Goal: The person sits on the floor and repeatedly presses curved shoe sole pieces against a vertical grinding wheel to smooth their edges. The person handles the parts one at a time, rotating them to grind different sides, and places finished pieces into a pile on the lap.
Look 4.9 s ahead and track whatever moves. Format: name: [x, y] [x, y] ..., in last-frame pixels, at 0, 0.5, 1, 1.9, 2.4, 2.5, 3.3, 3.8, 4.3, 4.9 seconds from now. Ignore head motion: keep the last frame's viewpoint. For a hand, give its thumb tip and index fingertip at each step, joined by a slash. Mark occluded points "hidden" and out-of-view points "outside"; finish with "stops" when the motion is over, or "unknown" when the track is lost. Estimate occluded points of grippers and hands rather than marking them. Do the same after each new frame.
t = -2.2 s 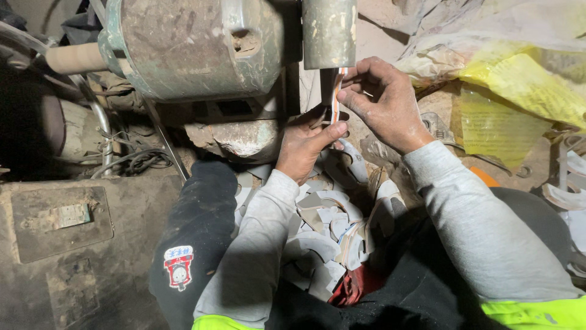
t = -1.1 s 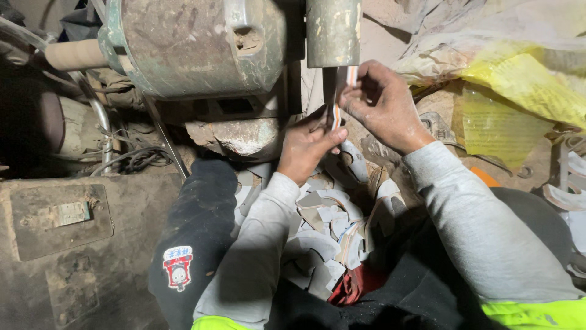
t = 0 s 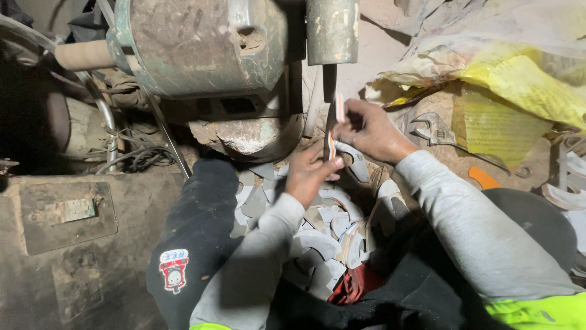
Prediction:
curved white and grey sole piece: [333, 125] [357, 100] [339, 96] [336, 97] [335, 129] [338, 123] [330, 131] [333, 110] [320, 133] [315, 158]
left hand: [340, 162]/[334, 137] [347, 141]/[328, 111] [345, 130]/[346, 112] [343, 134]/[344, 116] [344, 165]/[341, 147] [344, 161]/[334, 138] [343, 166]/[332, 149] [342, 150]/[339, 132] [325, 169]/[309, 147] [300, 186]/[281, 171]
right hand: [336, 131]/[339, 118] [348, 117]/[353, 97] [342, 101]/[348, 81] [341, 104]/[345, 83] [339, 136]/[340, 119] [340, 135]/[345, 112] [336, 136]/[333, 114] [339, 109]/[348, 95] [337, 143]/[333, 117] [347, 171]/[343, 162]

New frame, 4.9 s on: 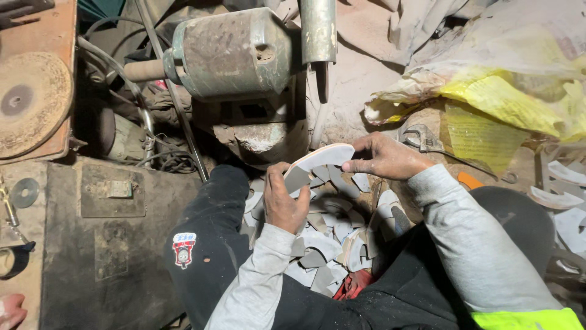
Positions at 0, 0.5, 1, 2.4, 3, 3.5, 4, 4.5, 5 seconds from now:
curved white and grey sole piece: [317, 159] [344, 117] [338, 105] hidden hidden hidden hidden hidden hidden
curved layered grey sole piece: [360, 181] [360, 181] [360, 181] [345, 167] [340, 145] [370, 120] [363, 120] [363, 124] [363, 127]
left hand: [304, 184]/[288, 167] [346, 155]/[340, 141] [343, 133]/[345, 119] [311, 209]/[304, 181] [331, 200]/[326, 176] [374, 147]/[378, 154] [376, 142]/[381, 153] [378, 149]/[382, 150] [360, 154]/[353, 140]
right hand: [344, 169]/[342, 164] [348, 128]/[351, 114] [342, 107]/[344, 96] [343, 165]/[347, 147] [333, 130]/[342, 117] [348, 93]/[352, 98] [341, 95]/[346, 95] [340, 100]/[348, 90] [356, 101]/[363, 105]

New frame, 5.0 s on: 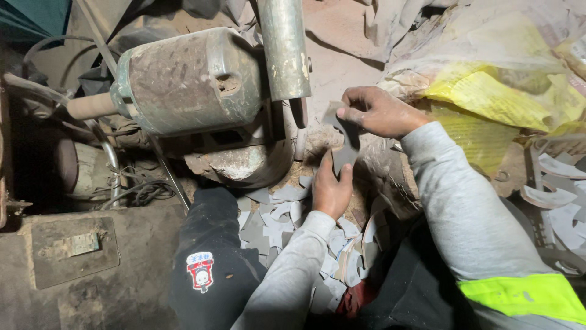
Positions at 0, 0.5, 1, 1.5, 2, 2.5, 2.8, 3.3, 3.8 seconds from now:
curved layered grey sole piece: [348, 138] [338, 140] [347, 99] [346, 97] [323, 113] [317, 113] [316, 111] [317, 116] [338, 134]
left hand: [348, 166]/[338, 151] [369, 162]/[369, 159] [391, 100]/[406, 94] [383, 106]/[395, 96] [360, 142]/[356, 146] [333, 141]/[338, 143] [330, 132]/[335, 130] [336, 146]/[335, 150] [355, 164]/[350, 168]
right hand: [337, 112]/[345, 114] [330, 117]/[344, 127] [325, 109]/[333, 101] [325, 105]/[332, 96] [326, 109]/[337, 102] [319, 96]/[330, 91] [317, 85]/[328, 81] [319, 98]/[331, 93] [340, 119]/[338, 121]

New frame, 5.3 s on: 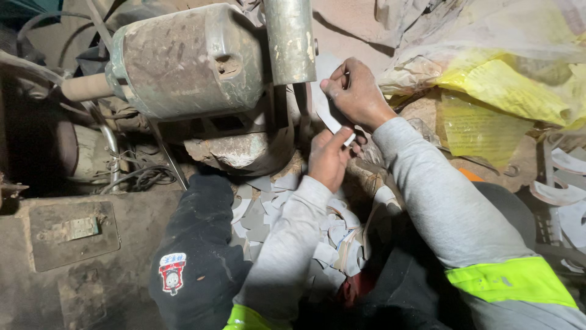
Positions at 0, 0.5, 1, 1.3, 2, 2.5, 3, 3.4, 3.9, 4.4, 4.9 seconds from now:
curved layered grey sole piece: [322, 105] [348, 127] [362, 153] [351, 121] [335, 117] [334, 124] [345, 128] [351, 115] [350, 111] [345, 118] [335, 114]
left hand: [347, 130]/[354, 130] [374, 161]/[370, 161] [329, 146]/[330, 161] [332, 151]/[341, 153] [328, 141]/[337, 146] [332, 154]/[335, 158] [352, 165]/[354, 160] [384, 143]/[390, 147] [386, 141]/[390, 145] [348, 149]/[357, 147] [326, 134]/[336, 136]
right hand: [323, 83]/[336, 82] [350, 119]/[351, 99] [347, 148]/[344, 119] [345, 104]/[340, 95] [324, 91]/[326, 90] [323, 104]/[332, 103] [336, 109]/[338, 95] [331, 99]/[336, 101] [329, 97]/[334, 99] [330, 92]/[334, 82] [327, 74]/[335, 74]

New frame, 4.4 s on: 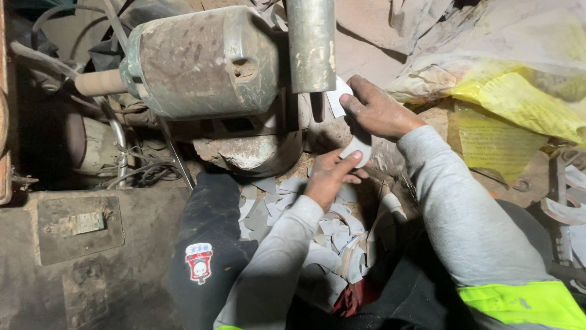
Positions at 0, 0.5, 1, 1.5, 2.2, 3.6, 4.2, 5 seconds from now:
curved layered grey sole piece: [355, 124] [345, 119] [346, 142] [352, 135] [338, 125] [339, 135] [338, 121] [346, 134]
left hand: [357, 155]/[365, 154] [336, 140]/[345, 141] [336, 175]/[332, 168] [353, 172]/[338, 145] [359, 146]/[369, 139] [362, 160]/[374, 153] [359, 144]/[367, 139] [336, 170]/[337, 161]
right hand: [342, 97]/[345, 87] [339, 79]/[347, 79] [356, 139]/[352, 134] [351, 115]/[359, 95] [336, 96]/[341, 96] [335, 105]/[350, 109] [336, 95]/[344, 92] [371, 111]/[370, 109]

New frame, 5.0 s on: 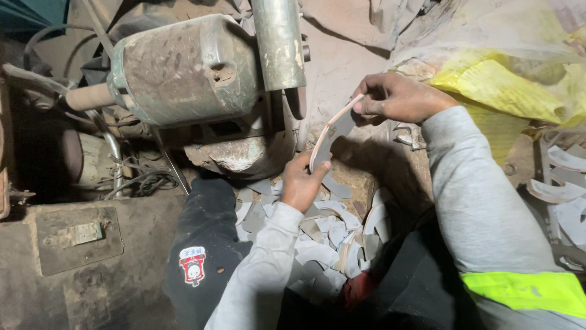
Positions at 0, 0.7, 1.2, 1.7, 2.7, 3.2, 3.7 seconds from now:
curved layered grey sole piece: [333, 131] [342, 134] [344, 137] [340, 132] [324, 119] [331, 142] [334, 148]
left hand: [326, 167]/[327, 158] [324, 161]/[329, 159] [322, 164]/[322, 153] [327, 163]/[335, 159] [346, 142]/[354, 142] [354, 170]/[353, 164] [316, 162]/[317, 155]
right hand: [354, 107]/[355, 105] [367, 86]/[364, 102] [373, 82]/[369, 102] [365, 88]/[359, 99] [320, 87]/[326, 87] [325, 120]/[332, 119] [354, 125]/[342, 111]

